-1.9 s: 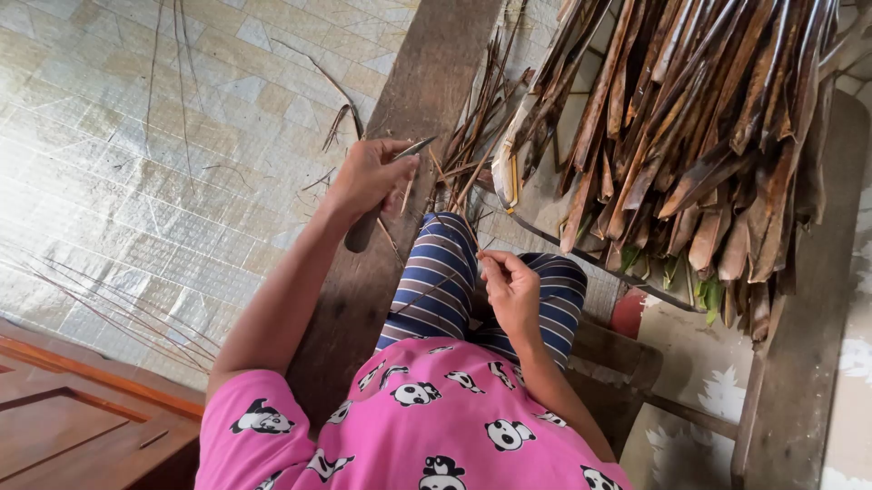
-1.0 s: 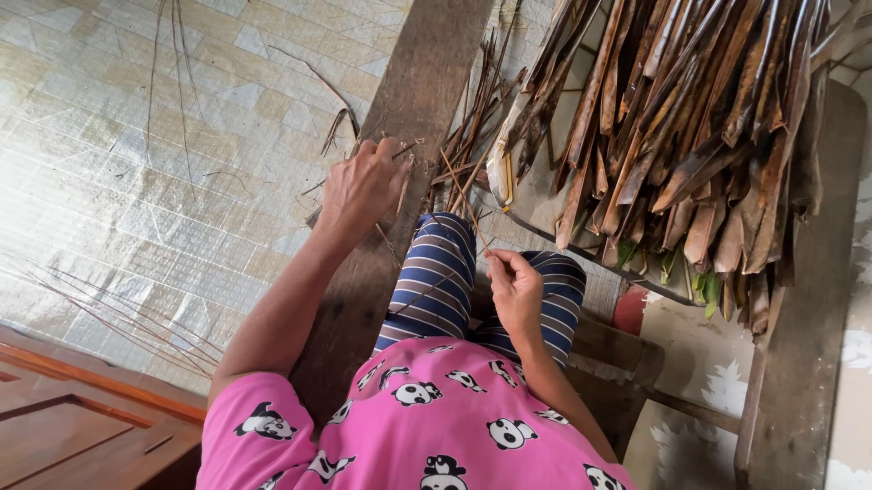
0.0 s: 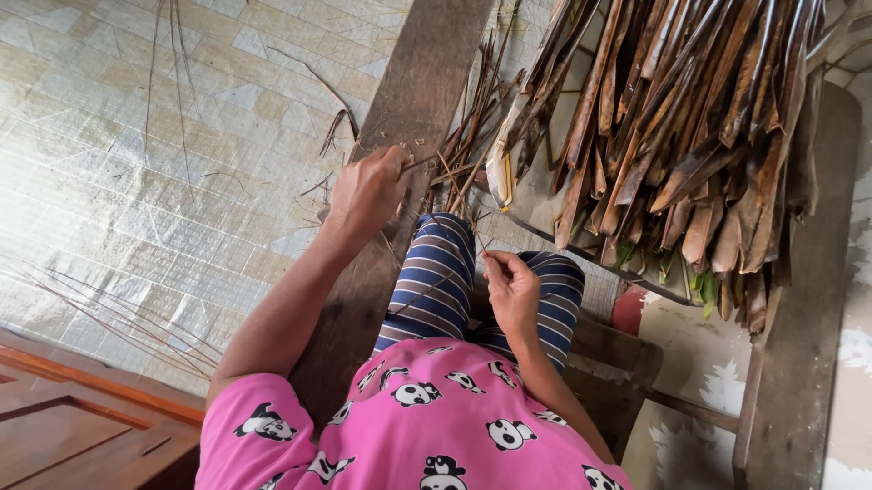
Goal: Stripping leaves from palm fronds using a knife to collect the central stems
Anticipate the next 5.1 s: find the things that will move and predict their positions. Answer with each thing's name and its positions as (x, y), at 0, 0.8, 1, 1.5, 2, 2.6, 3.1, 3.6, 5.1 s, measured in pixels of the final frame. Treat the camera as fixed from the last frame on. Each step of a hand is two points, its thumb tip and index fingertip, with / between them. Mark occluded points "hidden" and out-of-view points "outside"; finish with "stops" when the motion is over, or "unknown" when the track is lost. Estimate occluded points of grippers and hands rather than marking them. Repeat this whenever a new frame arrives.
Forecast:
small knife with dark wooden handle: (379, 185) (411, 201) (412, 200) (373, 182) (339, 157) (339, 124) (266, 124) (173, 349) (479, 178)
thin bare palm stem: (461, 204) (462, 222) (463, 222) (602, 196) (571, 33) (372, 39) (267, 64) (111, 320) hidden
left hand: (410, 179)/(399, 172) (447, 213)/(454, 212) (443, 211)/(453, 211) (423, 168)/(425, 166) (376, 128)/(373, 121) (351, 121)/(345, 108) (273, 123)/(267, 116) (172, 356)/(172, 354) (503, 145)/(511, 147)
right hand: (488, 262)/(483, 257) (488, 266)/(483, 261) (490, 272)/(489, 260) (434, 333)/(423, 325) (336, 289)/(332, 242) (437, 149)/(481, 125) (369, 141)/(385, 91) (479, 179)/(478, 179) (494, 242)/(490, 245)

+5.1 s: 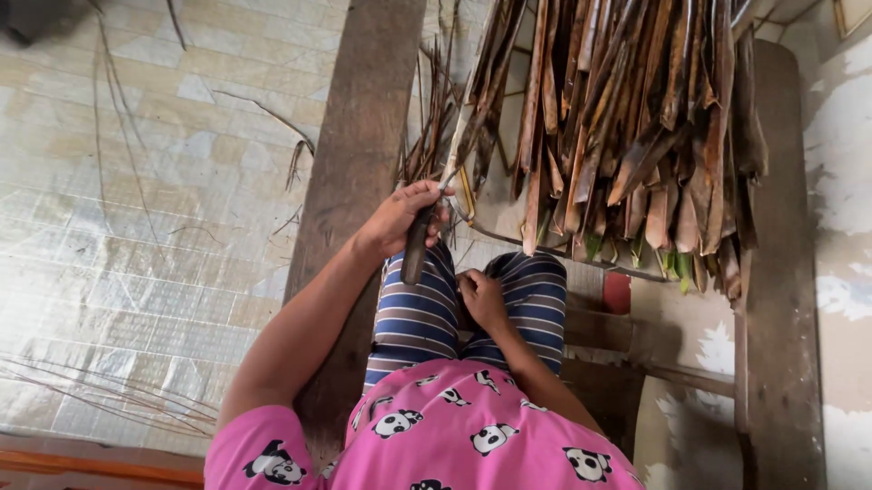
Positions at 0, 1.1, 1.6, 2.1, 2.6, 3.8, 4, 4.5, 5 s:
small knife with dark wooden handle: (424, 229) (411, 215) (411, 219) (409, 221) (408, 222) (375, 260) (374, 258) (368, 263) (364, 267)
dried brown palm frond: (534, 102) (524, 102) (526, 98) (522, 98) (520, 94) (367, 96) (360, 93) (344, 95) (300, 122)
left hand: (440, 192)/(449, 192) (415, 185)/(426, 185) (417, 187)/(428, 189) (417, 188)/(428, 190) (418, 190)/(429, 191) (383, 227)/(395, 208) (379, 226)/(392, 208) (376, 223)/(388, 208) (377, 222)/(385, 212)
right hand: (458, 275)/(455, 278) (491, 176)/(506, 160) (505, 171)/(515, 151) (517, 154)/(524, 144) (523, 174)/(508, 165) (412, 196)/(411, 211) (409, 194)/(409, 202) (406, 198)/(414, 199) (404, 233)/(406, 234)

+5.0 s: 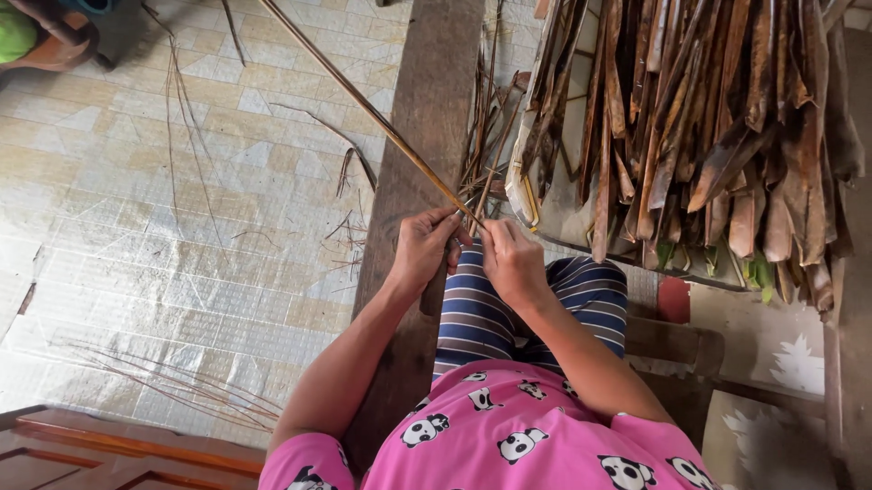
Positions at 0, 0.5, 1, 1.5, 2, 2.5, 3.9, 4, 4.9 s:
small knife with dark wooden handle: (440, 261) (439, 266) (413, 223) (381, 188) (367, 170) (334, 141) (464, 221) (464, 227) (452, 221)
dried brown palm frond: (379, 120) (414, 129) (412, 157) (424, 179) (440, 196) (473, 226) (471, 123) (474, 124) (454, 125)
left hand: (455, 218)/(462, 208) (462, 224)/(464, 214) (421, 188)/(421, 180) (391, 154)/(393, 149) (376, 136)/(383, 131) (341, 110)/(344, 106) (491, 211)/(482, 217) (488, 215)/(483, 213) (473, 200)/(466, 193)
right hand: (480, 228)/(483, 229) (497, 262)/(497, 259) (515, 297)/(516, 294) (549, 334)/(549, 334) (596, 362)/(596, 358) (649, 403)/(646, 395) (489, 248)/(485, 250) (485, 241)/(479, 246) (511, 230)/(505, 233)

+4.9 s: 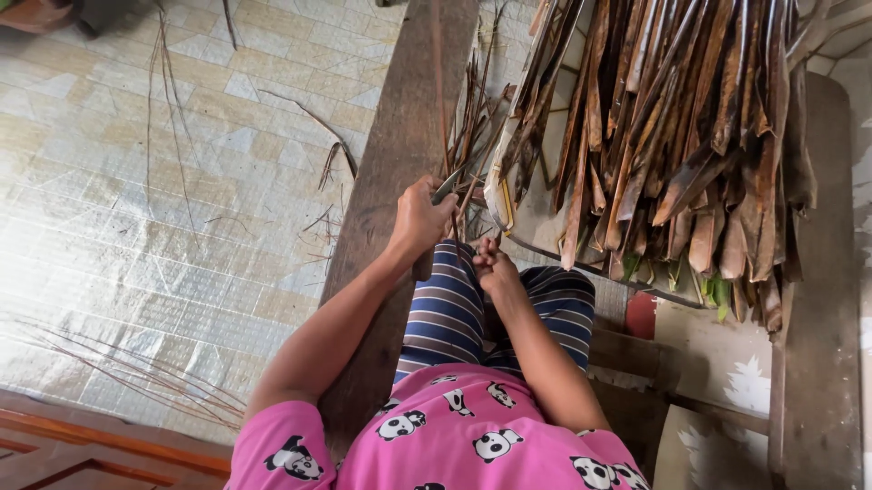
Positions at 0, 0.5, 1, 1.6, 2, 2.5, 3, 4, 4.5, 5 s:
small knife with dark wooden handle: (433, 218) (432, 218) (434, 216) (432, 217) (429, 215) (427, 217) (423, 221) (427, 227) (420, 230) (418, 227)
dried brown palm frond: (443, 122) (431, 118) (436, 122) (438, 137) (427, 164) (477, 234) (456, 218) (463, 221) (452, 210) (450, 203)
left hand: (456, 199)/(449, 191) (457, 197)/(453, 190) (458, 196)/(454, 189) (460, 198)/(455, 188) (455, 190)/(451, 179) (435, 178)/(449, 183) (436, 178)/(450, 182) (444, 195)/(448, 191) stops
right hand: (491, 235)/(486, 237) (490, 230)/(502, 214) (489, 232)/(480, 238) (471, 245)/(463, 243) (531, 319)/(527, 314) (599, 395)/(598, 393) (495, 290)/(494, 273) (453, 201)/(453, 199) stops

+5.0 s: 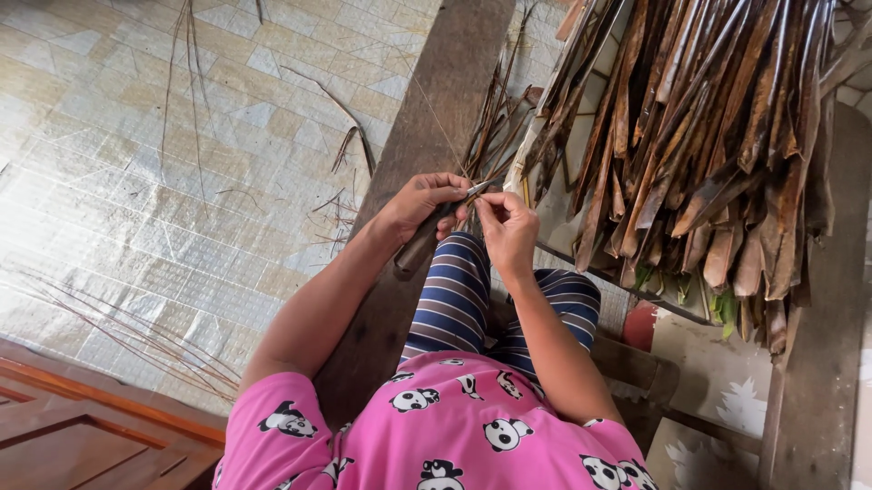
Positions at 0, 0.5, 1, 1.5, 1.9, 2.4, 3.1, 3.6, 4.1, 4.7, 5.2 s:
small knife with dark wooden handle: (437, 219) (423, 208) (403, 193) (387, 182) (415, 201) (433, 208) (444, 229) (429, 211) (411, 196) (314, 144) (332, 161)
dried brown palm frond: (471, 199) (475, 209) (474, 229) (486, 245) (498, 250) (521, 287) (502, 272) (489, 259) (484, 264) (490, 275) (490, 254)
left hand: (466, 193)/(469, 188) (450, 181)/(452, 175) (424, 160)/(424, 155) (397, 144)/(397, 139) (430, 158)/(436, 148) (445, 167)/(454, 155) (469, 192)/(475, 184) (449, 175)/(453, 168) (425, 157)/(428, 149) (304, 108)/(290, 80) (356, 119)/(352, 106)
right hand: (477, 201)/(479, 198) (478, 214)/(479, 213) (483, 234)/(484, 232) (501, 265)/(502, 263) (494, 248)/(492, 251) (497, 198)/(496, 197) (483, 194)/(480, 197) (471, 203)/(465, 209) (475, 235)/(474, 245) (482, 260)/(486, 269) (486, 229)/(481, 234)

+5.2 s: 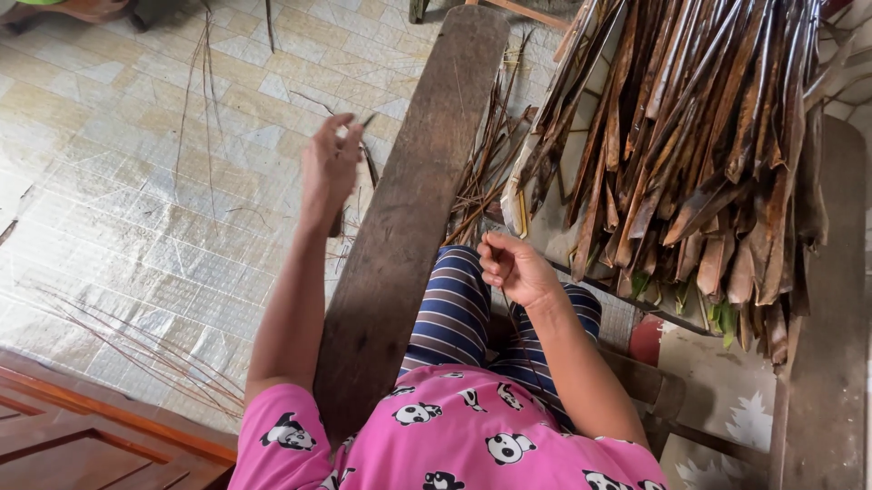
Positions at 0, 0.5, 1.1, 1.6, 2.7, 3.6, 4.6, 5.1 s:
small knife with dark wooden handle: (342, 170) (449, 241) (441, 238) (393, 204) (416, 227) (354, 194) (338, 154) (329, 162)
dried brown palm frond: (492, 259) (494, 257) (490, 252) (495, 269) (486, 256) (500, 283) (501, 252) (501, 244)
left hand: (364, 131)/(360, 120) (480, 210)/(488, 198) (472, 212)/(475, 207) (414, 161)/(417, 155) (447, 202)/(452, 196) (368, 147)/(370, 140) (364, 137)/(360, 142) (353, 148)/(342, 147)
right hand: (488, 235)/(483, 239) (489, 217)/(484, 224) (486, 225)/(483, 231) (485, 255)/(488, 261) (463, 210)/(464, 213) (490, 271)/(491, 273) (488, 224)/(489, 228) (488, 223)/(489, 227)

